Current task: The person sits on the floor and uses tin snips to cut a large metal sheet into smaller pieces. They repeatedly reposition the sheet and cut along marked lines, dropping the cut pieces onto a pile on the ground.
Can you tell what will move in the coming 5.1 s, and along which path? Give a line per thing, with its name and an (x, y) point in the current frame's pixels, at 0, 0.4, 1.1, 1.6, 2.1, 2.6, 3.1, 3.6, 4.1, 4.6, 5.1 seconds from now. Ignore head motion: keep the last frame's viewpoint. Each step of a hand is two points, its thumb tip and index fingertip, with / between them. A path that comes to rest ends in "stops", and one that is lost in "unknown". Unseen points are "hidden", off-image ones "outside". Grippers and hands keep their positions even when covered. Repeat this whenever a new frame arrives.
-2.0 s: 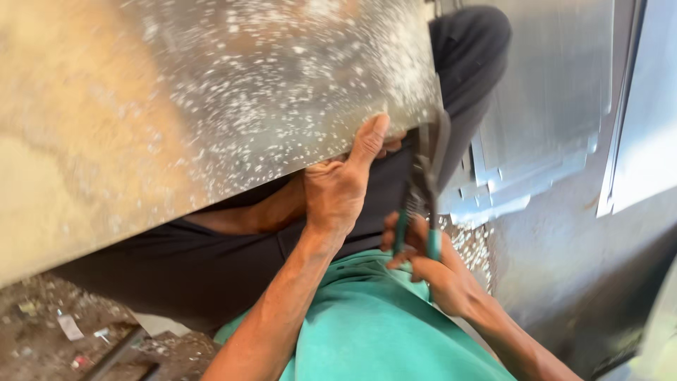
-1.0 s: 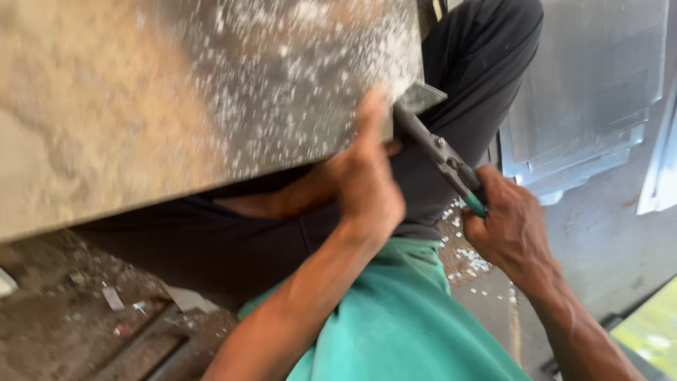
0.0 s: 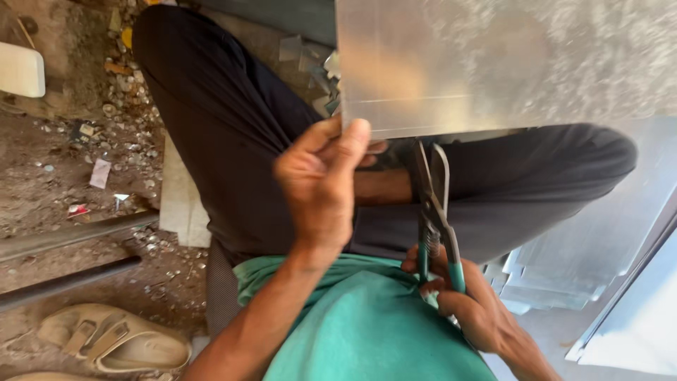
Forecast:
tin snips with teal handles: (436, 215) (409, 192) (432, 213) (468, 194) (462, 197) (490, 220) (435, 213) (415, 190) (418, 190) (420, 195) (443, 220)
large galvanized metal sheet: (518, 53) (505, 59) (509, 69) (312, 46) (325, 50) (303, 29) (496, 44) (507, 58) (501, 71) (498, 73) (359, 45)
left hand: (359, 130)/(366, 121) (367, 142)/(368, 136) (404, 39)/(394, 113) (472, 137)/(468, 124) (483, 143)/(483, 134) (515, 146)/(496, 124) (336, 104)/(341, 108) (379, 138)/(378, 136) (386, 133)/(385, 134) (380, 136)/(381, 138) (372, 84)/(370, 150)
right hand: (443, 301)/(407, 252) (422, 290)/(390, 234) (441, 270)/(437, 263) (447, 273)/(429, 224) (442, 261)/(431, 249) (470, 260)/(460, 255) (438, 280)/(412, 261) (427, 280)/(392, 226) (427, 274)/(402, 236) (423, 263)/(411, 256) (467, 290)/(435, 259)

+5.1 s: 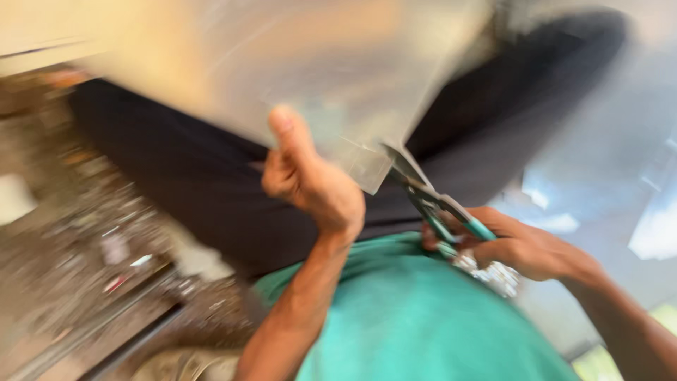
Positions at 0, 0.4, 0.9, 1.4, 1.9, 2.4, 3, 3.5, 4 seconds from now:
tin snips with teal handles: (428, 199) (462, 176) (462, 166) (495, 188) (448, 230) (432, 164) (472, 168) (388, 197) (377, 181)
large galvanized metal sheet: (291, 53) (314, 54) (321, 47) (259, 29) (426, 53) (653, 90) (616, 128) stops
large galvanized metal sheet: hidden hidden hidden outside outside outside outside outside (413, 6)
left hand: (297, 101)/(322, 161) (455, 125)/(453, 114) (464, 119)/(462, 111) (459, 141)/(449, 132) (482, 192)/(477, 175) (609, 153)/(608, 140) (221, 103)/(189, 90) (290, 166)/(295, 157) (298, 165)/(303, 157)
right hand: (468, 264)/(431, 240) (456, 259)/(430, 211) (440, 232)/(433, 223) (484, 234)/(474, 228) (444, 240)/(439, 233) (447, 234)/(442, 224) (463, 233)/(453, 203) (429, 282)/(387, 237) (407, 260)/(375, 229)

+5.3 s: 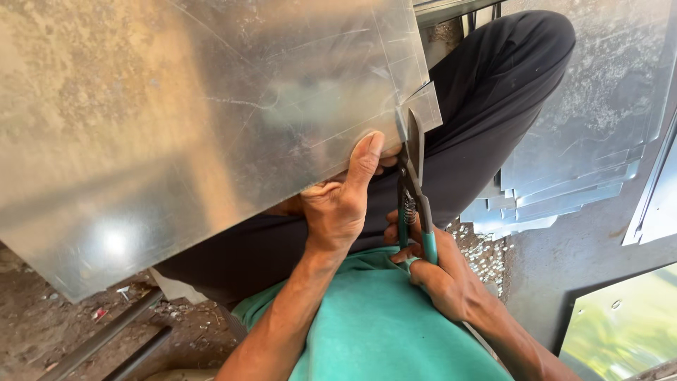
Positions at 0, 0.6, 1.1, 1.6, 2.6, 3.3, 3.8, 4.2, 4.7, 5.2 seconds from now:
tin snips with teal handles: (414, 188) (438, 177) (399, 199) (355, 204) (421, 203) (424, 172) (439, 179) (448, 185) (358, 213) (336, 205)
large galvanized metal sheet: (201, 106) (187, 91) (134, 106) (369, 12) (239, 64) (221, 84) (194, 70) (154, 70) (336, 15) (345, 41)
left hand: (373, 151)/(370, 142) (353, 139)/(346, 126) outside (253, 195)/(258, 185) (229, 137)/(271, 191) (403, 128)/(397, 117) (405, 117)/(392, 110) outside/(7, 204) (207, 204)/(227, 202) (241, 200)/(245, 190)
right hand: (420, 276)/(392, 221) (468, 218)/(465, 208) (424, 249)/(419, 250) (393, 286)/(353, 248) (443, 268)/(414, 238) (424, 252)/(402, 227) (448, 229)/(444, 226) (447, 244)/(439, 242) (403, 301)/(361, 259) (372, 291)/(336, 245)

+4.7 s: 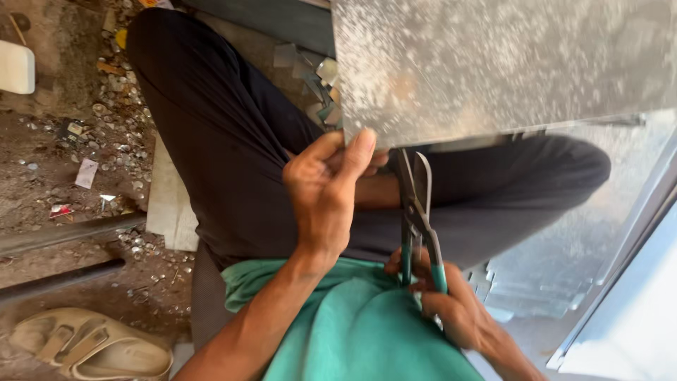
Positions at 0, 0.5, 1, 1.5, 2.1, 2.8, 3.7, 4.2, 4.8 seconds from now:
tin snips with teal handles: (418, 220) (409, 203) (413, 197) (471, 228) (464, 217) (445, 211) (416, 198) (430, 205) (468, 216)
large galvanized metal sheet: (508, 58) (495, 87) (492, 86) (306, 71) (313, 77) (291, 55) (501, 101) (513, 108) (317, 70)
left hand: (369, 134)/(379, 142) (372, 150)/(374, 145) (394, 6)/(374, 93) (463, 168)/(465, 157) (480, 172)/(479, 160) (368, 147)/(376, 144) (382, 150)/(381, 150) (449, 19)/(416, 94) (481, 164)/(482, 155)
right hand: (433, 311)/(398, 263) (419, 287)/(388, 238) (419, 270)/(411, 265) (443, 304)/(425, 254) (443, 281)/(430, 258) (456, 274)/(450, 274) (423, 282)/(394, 240) (435, 276)/(429, 276) (450, 284)/(433, 242)

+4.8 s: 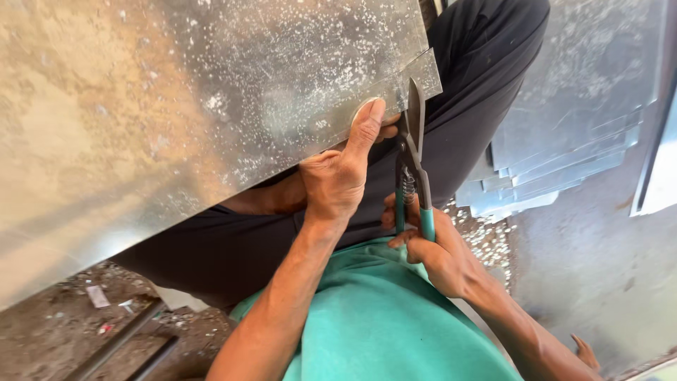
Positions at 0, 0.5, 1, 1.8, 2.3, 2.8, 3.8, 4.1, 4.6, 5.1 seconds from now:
tin snips with teal handles: (413, 164) (422, 157) (460, 155) (388, 142) (400, 166) (377, 158) (362, 180) (344, 187) (351, 170) (404, 178)
large galvanized metal sheet: (201, 90) (209, 81) (133, 41) (613, 6) (584, 68) stops
large galvanized metal sheet: hidden hidden hidden outside outside outside outside outside outside (268, 40)
left hand: (377, 116)/(376, 103) (392, 113)/(389, 104) (370, 117)/(348, 92) (618, 44)/(607, 45) (121, 46)/(41, 6) outside (195, 184)/(218, 182) (230, 179)/(240, 174) (235, 186)/(242, 181) (167, 121)/(235, 142)
right hand: (419, 251)/(392, 209) (420, 224)/(410, 221) (447, 212)/(440, 215) (410, 224)/(402, 224) (415, 219)/(403, 217) (405, 221)/(391, 218) (402, 245)/(379, 235) (399, 277)/(349, 235) (395, 246)/(375, 235) (447, 237)/(413, 216)

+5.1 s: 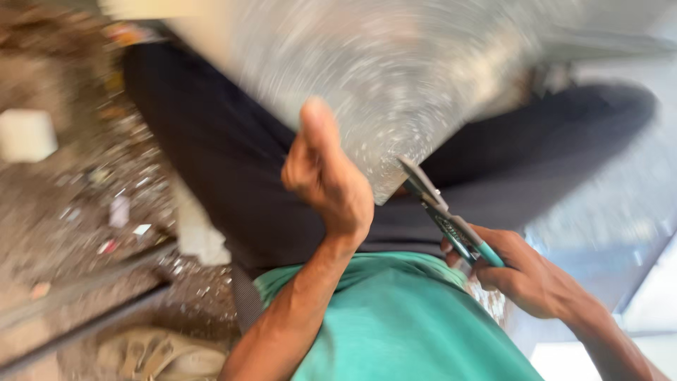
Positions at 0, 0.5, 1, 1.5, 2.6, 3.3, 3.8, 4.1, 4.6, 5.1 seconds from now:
tin snips with teal handles: (444, 215) (458, 200) (455, 200) (448, 186) (402, 194) (469, 211) (457, 200) (465, 197) (471, 198) (429, 221)
large galvanized metal sheet: (365, 58) (285, 76) (287, 69) (246, 33) (473, 63) (265, 56) (285, 77) (291, 74) (259, 68) (420, 55)
left hand: (326, 91)/(351, 130) (454, 152)/(452, 137) (441, 146)/(442, 136) (329, 145)/(335, 143) (344, 161)/(345, 163) (427, 152)/(427, 142) (459, 155)/(458, 144) (483, 143)/(479, 131) (386, 185)/(398, 191) (242, 153)/(265, 157)
right hand: (470, 278)/(440, 250) (443, 276)/(422, 231) (445, 250)/(442, 247) (453, 254)/(445, 256) (412, 270)/(395, 254) (462, 294)/(438, 248) (447, 276)/(429, 240) (452, 249)/(444, 241) (462, 257)/(456, 256) (440, 281)/(423, 268)

